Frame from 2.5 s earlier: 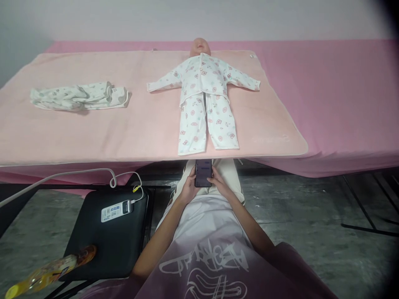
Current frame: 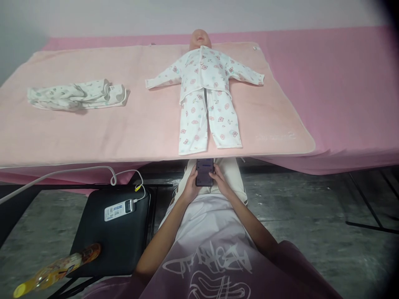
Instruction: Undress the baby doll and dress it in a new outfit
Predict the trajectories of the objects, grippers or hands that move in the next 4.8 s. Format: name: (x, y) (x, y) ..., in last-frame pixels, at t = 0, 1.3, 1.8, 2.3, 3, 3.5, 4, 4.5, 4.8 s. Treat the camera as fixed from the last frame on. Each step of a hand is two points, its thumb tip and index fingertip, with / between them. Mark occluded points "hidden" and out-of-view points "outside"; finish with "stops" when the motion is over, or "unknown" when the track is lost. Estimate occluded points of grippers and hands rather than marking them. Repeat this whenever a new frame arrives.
dark smartphone: (204, 172) hidden hidden (195, 175) (194, 171) stops
white baby shirt with pink print: (204, 69) (204, 69) (204, 69) (204, 69) (199, 70) (200, 76) (200, 75) (201, 74) (203, 77)
right hand: (209, 172)/(207, 164) (209, 172)/(206, 176) (203, 64)/(206, 68) (198, 67)/(204, 70) (199, 69)/(204, 71) (199, 68)/(203, 73) (202, 66)/(205, 70) (203, 55)/(205, 64) (201, 60)/(204, 61)

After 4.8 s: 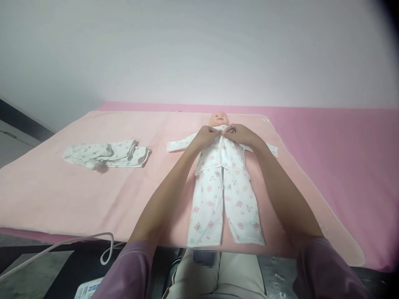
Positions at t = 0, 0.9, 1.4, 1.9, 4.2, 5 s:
dark smartphone: (204, 257) (204, 257) (204, 257) (204, 257) (210, 251) (211, 251)
left hand: (220, 133)/(210, 136) (220, 126)/(213, 131) (221, 125)/(214, 130) (220, 125)/(219, 129) unknown
right hand: (223, 136)/(225, 136) (227, 127)/(228, 128) (221, 127)/(224, 125) (223, 128)/(224, 125) (213, 240)/(223, 241) (216, 251)/(223, 243)

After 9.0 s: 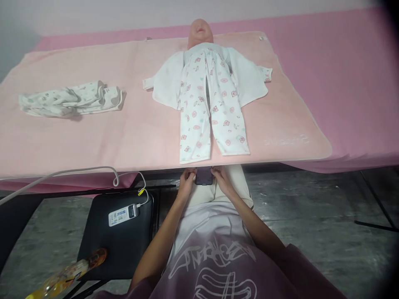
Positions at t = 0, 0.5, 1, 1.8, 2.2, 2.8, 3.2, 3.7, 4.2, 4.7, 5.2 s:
right hand: (212, 169)/(214, 170) (210, 172)/(214, 171) (212, 171)/(214, 172) (212, 171)/(215, 172) (212, 171)/(215, 171) (205, 172)/(214, 170) stops

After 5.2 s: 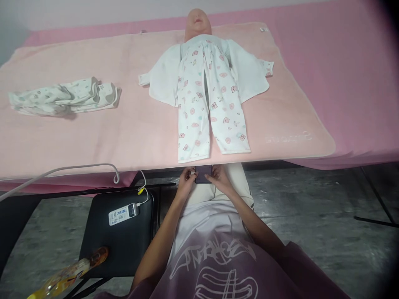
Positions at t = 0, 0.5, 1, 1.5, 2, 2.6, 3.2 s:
white baby pants with pink print: (209, 100) (209, 100) (209, 100) (209, 100) (209, 100) (211, 113) (210, 124)
left hand: (197, 173)/(195, 172) (197, 169)/(195, 170) (195, 174)/(195, 169) (194, 175)/(193, 171) (164, 146)/(169, 146) (196, 69)/(185, 65) (198, 111)/(187, 95)
right hand: (205, 174)/(214, 170) (209, 171)/(214, 170) (209, 167)/(214, 170) (217, 172)/(217, 172) (259, 163)/(259, 173) (201, 60)/(213, 54) (218, 104)/(224, 89)

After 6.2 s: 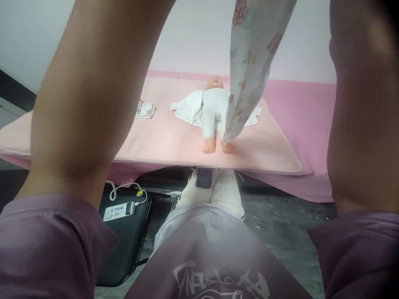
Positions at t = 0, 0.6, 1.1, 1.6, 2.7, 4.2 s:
baby doll: (216, 106) (216, 106) (216, 106) (216, 106) (226, 108) (212, 108)
white baby shirt with pink print: (210, 110) (210, 110) (210, 110) (210, 110) (208, 110) (232, 115)
white baby pants with pink print: hidden (216, 44) (103, 115) (97, 136) stops

